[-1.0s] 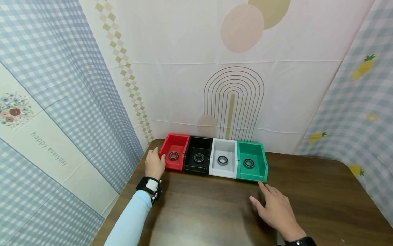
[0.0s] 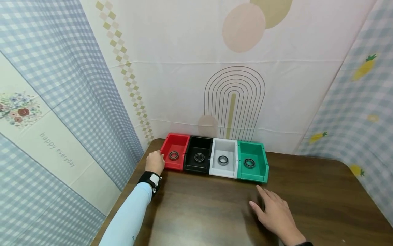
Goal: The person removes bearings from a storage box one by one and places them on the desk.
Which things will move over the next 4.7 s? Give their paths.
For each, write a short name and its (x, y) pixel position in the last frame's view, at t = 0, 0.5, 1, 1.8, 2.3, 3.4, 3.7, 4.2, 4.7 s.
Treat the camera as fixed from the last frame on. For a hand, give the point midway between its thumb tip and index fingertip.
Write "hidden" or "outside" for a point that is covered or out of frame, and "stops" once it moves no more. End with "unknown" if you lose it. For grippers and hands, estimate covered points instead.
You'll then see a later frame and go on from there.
right hand: (254, 194) (254, 192) (248, 189) (233, 184) (215, 178) (184, 163) (180, 161) (176, 163) (171, 166)

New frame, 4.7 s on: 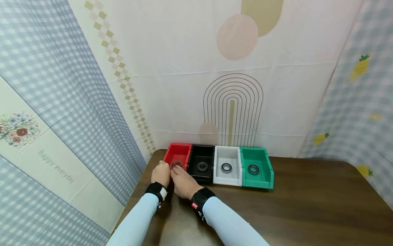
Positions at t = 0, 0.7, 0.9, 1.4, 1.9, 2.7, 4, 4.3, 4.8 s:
right hand: (174, 176) (172, 172) (170, 171) (170, 168) stops

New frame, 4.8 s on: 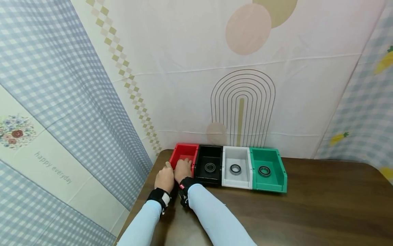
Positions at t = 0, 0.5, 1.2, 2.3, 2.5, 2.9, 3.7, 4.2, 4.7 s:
metal ball bearing with dark seal: hidden hidden (177, 163) (180, 169) (180, 170) (183, 171) (185, 176) (185, 180) (186, 184)
right hand: (178, 168) (178, 167) (176, 161) (178, 171) (178, 172) (180, 173) (182, 178) (183, 182) (184, 188)

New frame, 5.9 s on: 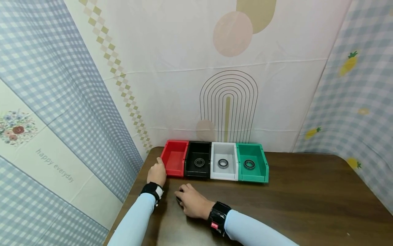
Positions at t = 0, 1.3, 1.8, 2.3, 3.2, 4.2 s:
metal ball bearing with dark seal: (179, 200) (182, 206) stops
right hand: (179, 197) (183, 208) stops

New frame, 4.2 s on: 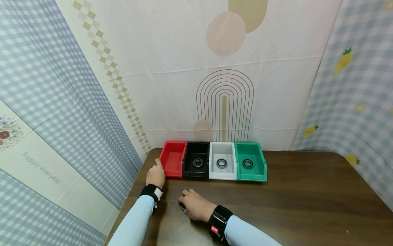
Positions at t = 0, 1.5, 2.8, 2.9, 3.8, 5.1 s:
left hand: (161, 165) (162, 164) (168, 169) (172, 171) (186, 176) (186, 158)
right hand: (183, 208) (183, 208) (200, 192) (203, 191) (216, 189) (214, 192)

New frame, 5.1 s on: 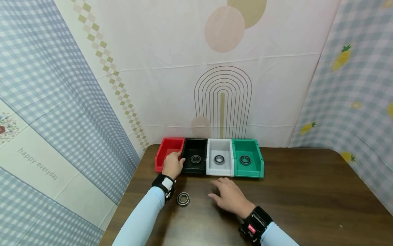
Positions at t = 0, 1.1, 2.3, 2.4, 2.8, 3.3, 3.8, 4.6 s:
right hand: (211, 189) (209, 189) (207, 189) (207, 189) (208, 189) (207, 190) (206, 186) (193, 172)

